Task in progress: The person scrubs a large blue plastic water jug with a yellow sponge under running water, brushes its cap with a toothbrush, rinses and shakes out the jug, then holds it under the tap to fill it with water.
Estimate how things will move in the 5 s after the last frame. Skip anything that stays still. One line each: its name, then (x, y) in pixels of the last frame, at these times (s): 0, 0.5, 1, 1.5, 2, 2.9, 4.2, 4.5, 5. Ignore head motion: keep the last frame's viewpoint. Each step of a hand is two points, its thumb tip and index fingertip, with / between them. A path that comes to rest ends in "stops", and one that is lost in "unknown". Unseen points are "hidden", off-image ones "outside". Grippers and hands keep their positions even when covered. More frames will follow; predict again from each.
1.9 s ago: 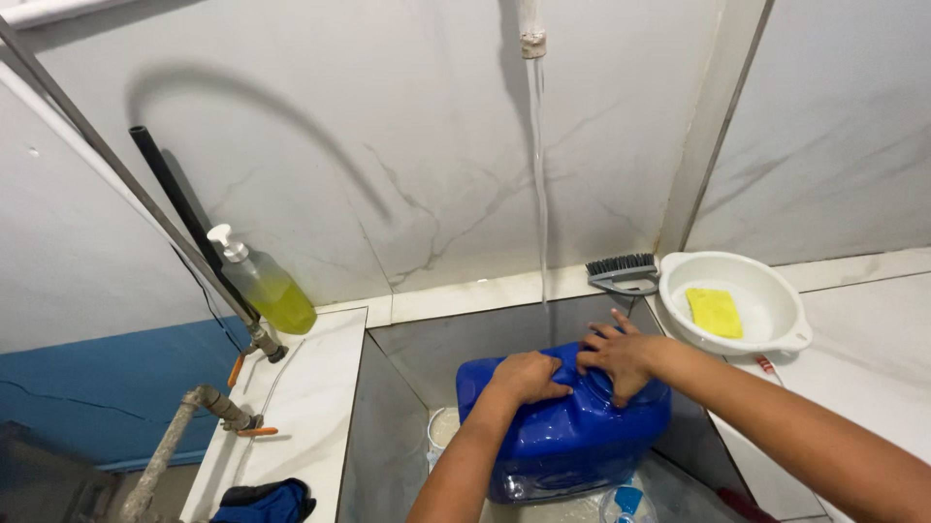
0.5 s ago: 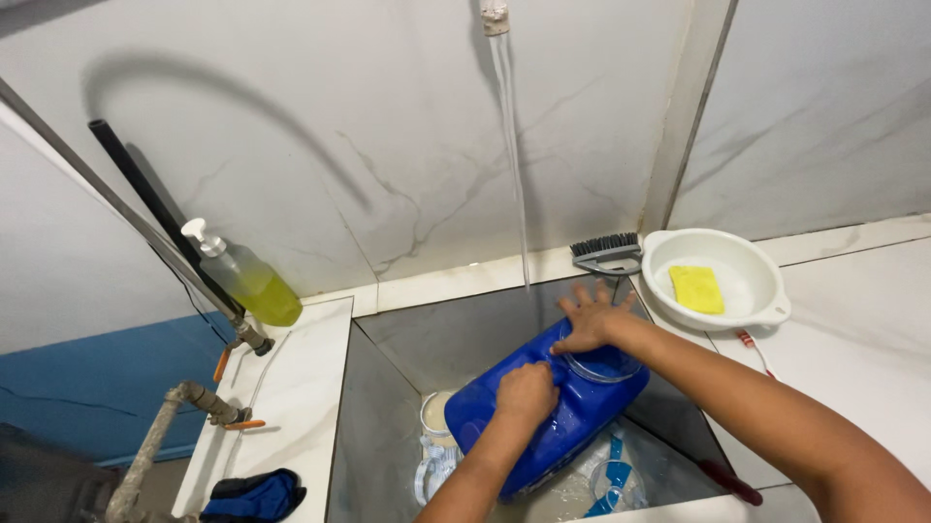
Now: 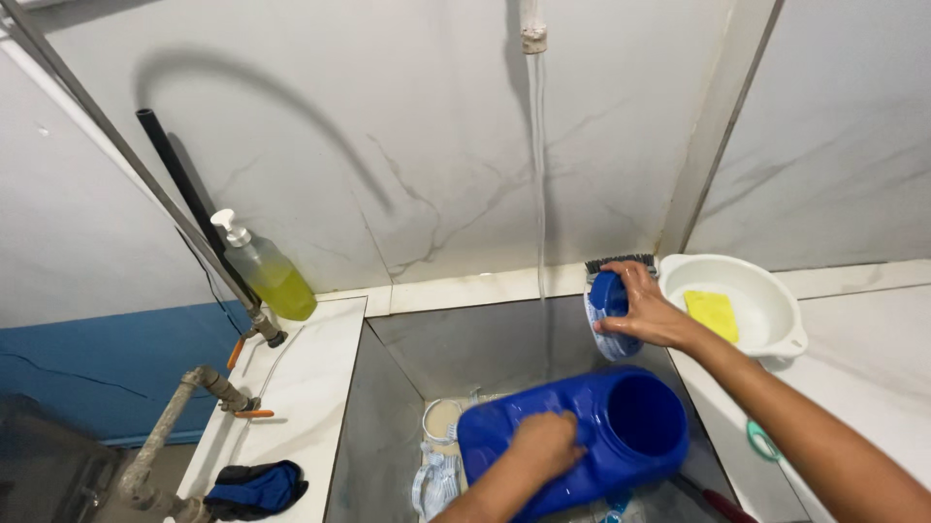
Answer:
round blue jug lid: (610, 312) (544, 331) (557, 323) (565, 315) (543, 349) (578, 360) (571, 306) (598, 314) (584, 319)
yellow sponge: (711, 314) (711, 314) (711, 314) (636, 279) (555, 306) (532, 318) (561, 338) (637, 298) (592, 306)
left hand: (582, 451)/(564, 429) (516, 284)/(518, 279) (560, 290)/(550, 308) (551, 276)/(557, 286) (516, 315)/(542, 318) (518, 325)/(541, 322) (556, 257)/(560, 271) (585, 273)/(587, 289) (567, 288)/(588, 298)
right hand: (598, 328)/(605, 266) (511, 304)/(526, 285) (578, 257)/(583, 255) (626, 275)/(626, 266) (550, 316)/(550, 313) (541, 330)/(547, 321) (537, 352)/(552, 316) (623, 281)/(606, 296) (579, 316)/(588, 292)

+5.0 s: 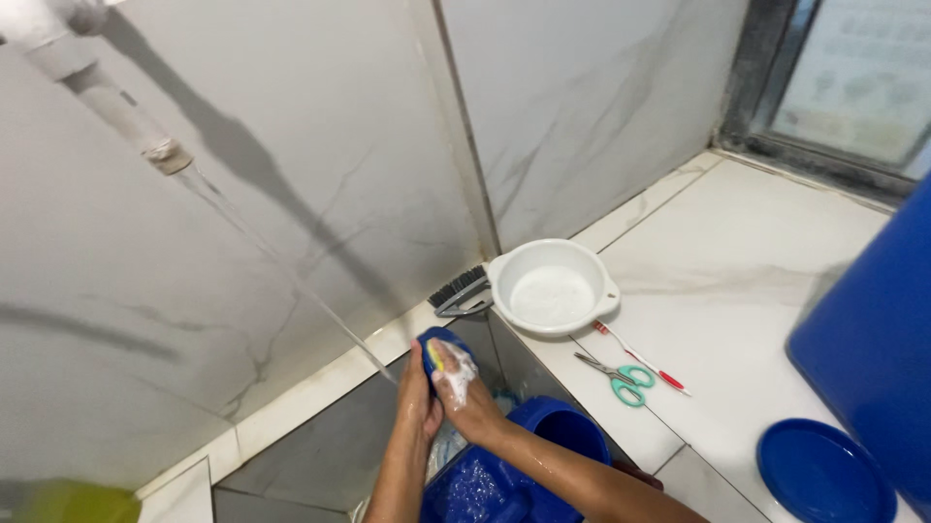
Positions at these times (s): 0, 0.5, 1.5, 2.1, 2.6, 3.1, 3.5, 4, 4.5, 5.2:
large blue plastic water jug: (509, 472) (509, 472) (509, 472) (509, 472) (529, 478) (461, 464) (435, 472) (426, 489) (414, 480) (410, 506)
round blue jug lid: (444, 363) (449, 375) (405, 411) outside outside stops
yellow sponge: (438, 356) (439, 331) (364, 389) (400, 386) (521, 376) (403, 370) (386, 363) (365, 415) outside (379, 403)
left hand: (415, 339)/(440, 337) (415, 346)/(441, 338) (377, 388)/(391, 380) outside (543, 499)/(516, 484) (436, 449)/(408, 450) (398, 464)/(374, 482) (363, 480)/(363, 509) (330, 495)/(325, 517) outside
right hand: (435, 365)/(435, 335) (432, 347)/(424, 326) (377, 393)/(367, 382) (398, 368)/(389, 361) (518, 377)/(523, 379) (417, 394)/(425, 384) (383, 354)/(382, 359) (382, 427)/(371, 416) outside (386, 414)/(380, 404)

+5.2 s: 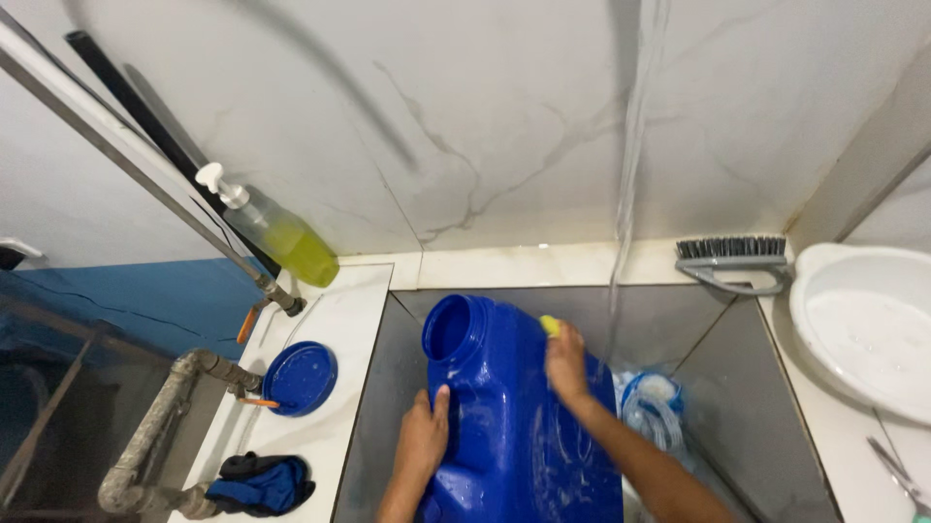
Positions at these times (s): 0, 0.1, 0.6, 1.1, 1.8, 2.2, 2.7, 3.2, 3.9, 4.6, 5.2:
large blue plastic water jug: (516, 418) (513, 418) (517, 407) (535, 398) (568, 421) (538, 408) (556, 400) (577, 413) (593, 382) (549, 428) (541, 427)
yellow sponge: (551, 327) (587, 375) (593, 363) (531, 319) (570, 372) (690, 324) (840, 281) (682, 338) (627, 349) (627, 353) (543, 371)
left hand: (440, 388)/(430, 401) (431, 386)/(423, 402) (438, 392)/(432, 410) (501, 379)/(489, 390) (539, 357)/(526, 332) (505, 357)/(488, 323) (571, 341)/(560, 323) (631, 383)/(613, 341) (615, 388)/(602, 351) (541, 414)/(529, 378) (519, 361)/(507, 353)
right hand: (547, 335)/(545, 320) (572, 368)/(576, 371) (577, 349)/(572, 368) (519, 343)/(532, 313) (573, 372)/(553, 356) (690, 333)/(699, 316) (830, 281)/(849, 265) (693, 329)/(692, 320) (627, 363)/(640, 339) (620, 346)/(598, 345) (546, 388)/(536, 365)

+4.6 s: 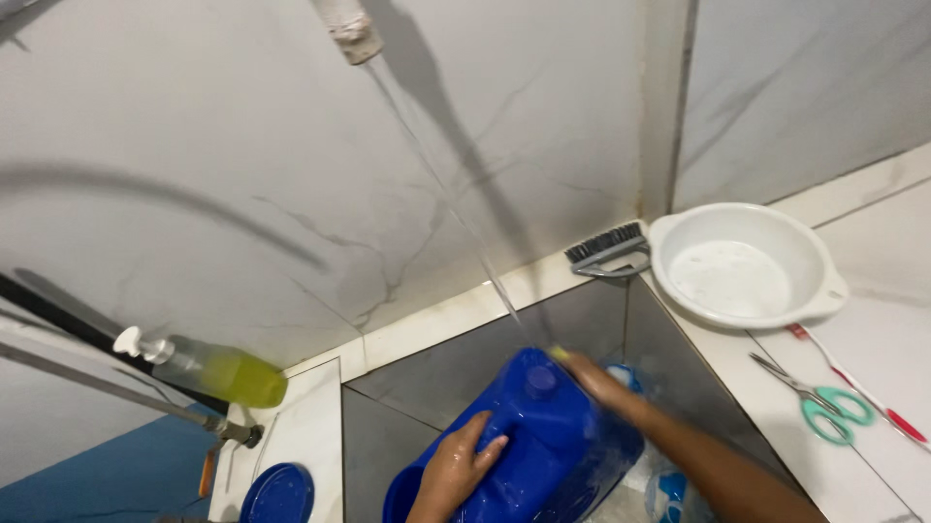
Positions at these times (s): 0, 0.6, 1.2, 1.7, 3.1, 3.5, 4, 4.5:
large blue plastic water jug: (527, 450) (519, 451) (519, 454) (516, 449) (497, 462) (501, 454) (517, 444) (520, 429)
yellow sponge: (560, 354) (492, 399) (486, 381) (482, 366) (520, 370) (470, 362) (490, 346) (570, 331)
left hand: (504, 438)/(484, 410) (470, 398)/(460, 396) (473, 393)/(452, 387) (472, 385)/(460, 389) (406, 440)/(402, 438) (423, 425)/(411, 418) (493, 439)/(475, 413) (481, 385)/(470, 380)
right hand: (551, 351)/(536, 357) (499, 412)/(484, 395) (506, 426)/(505, 420) (494, 386)/(477, 378) (511, 360)/(511, 361) (468, 380)/(479, 352) (498, 339)/(491, 355) (575, 317)/(569, 306)

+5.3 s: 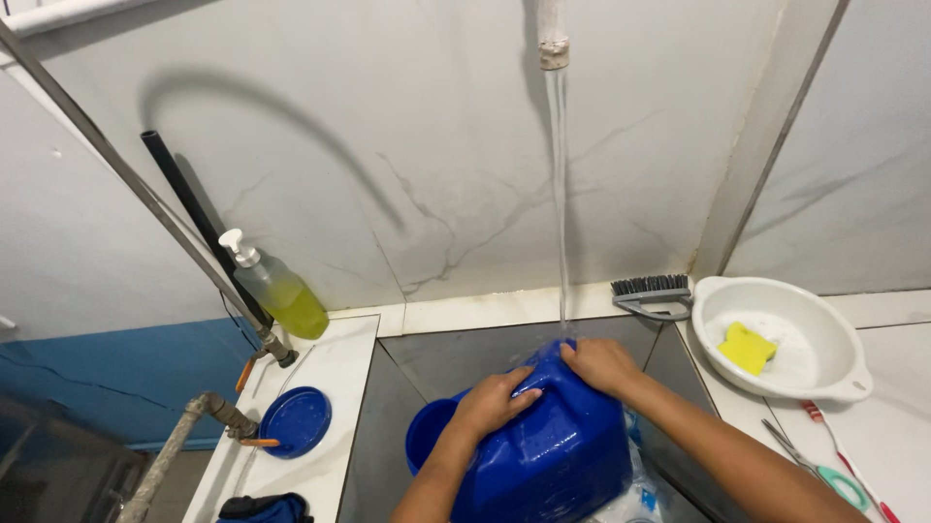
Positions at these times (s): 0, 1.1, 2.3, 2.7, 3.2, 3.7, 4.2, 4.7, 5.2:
large blue plastic water jug: (535, 443) (530, 444) (556, 422) (560, 425) (523, 446) (525, 446) (543, 449) (521, 440) (527, 447)
small blue spout cap: (567, 349) (564, 325) (556, 326) (577, 360) (591, 378) (603, 383) (456, 349) stops
left hand: (539, 393)/(532, 368) (532, 398)/(524, 373) (564, 358)/(528, 320) (552, 391)/(546, 354) (552, 406)/(553, 364) (557, 412)/(557, 367) (528, 361)/(511, 359) (502, 392)/(481, 396) (511, 402)/(501, 389)
right hand: (564, 347)/(581, 348) (566, 321)/(549, 320) (542, 320)/(537, 301) (573, 371)/(556, 341) (588, 390)/(585, 367) (590, 395)/(615, 388) (552, 305)/(542, 320) (555, 318)/(543, 327) (549, 293)/(539, 308)

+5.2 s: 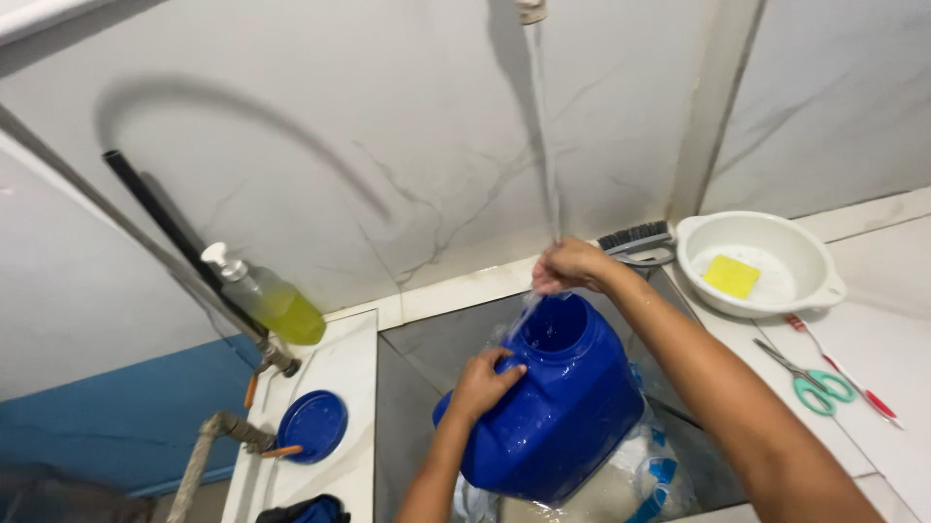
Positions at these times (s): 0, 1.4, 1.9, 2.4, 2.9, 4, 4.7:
large blue plastic water jug: (545, 404) (589, 390) (563, 392) (564, 397) (561, 394) (548, 377) (597, 372)
red and white toothbrush: (839, 372) (643, 381) (653, 376) (634, 308) (617, 375) (914, 396) (914, 396)
left hand: (523, 364)/(510, 355) (592, 362)/(586, 353) (565, 358)/(554, 352) (565, 375)/(552, 365) (576, 358)/(572, 370) (545, 287)/(545, 292) (602, 346)/(610, 369)
right hand: (541, 255)/(534, 271) (666, 432)/(654, 382) (662, 415)/(649, 363) (623, 311)/(623, 308) (653, 395)/(625, 370) (753, 332)/(743, 310) (688, 274)/(711, 265)

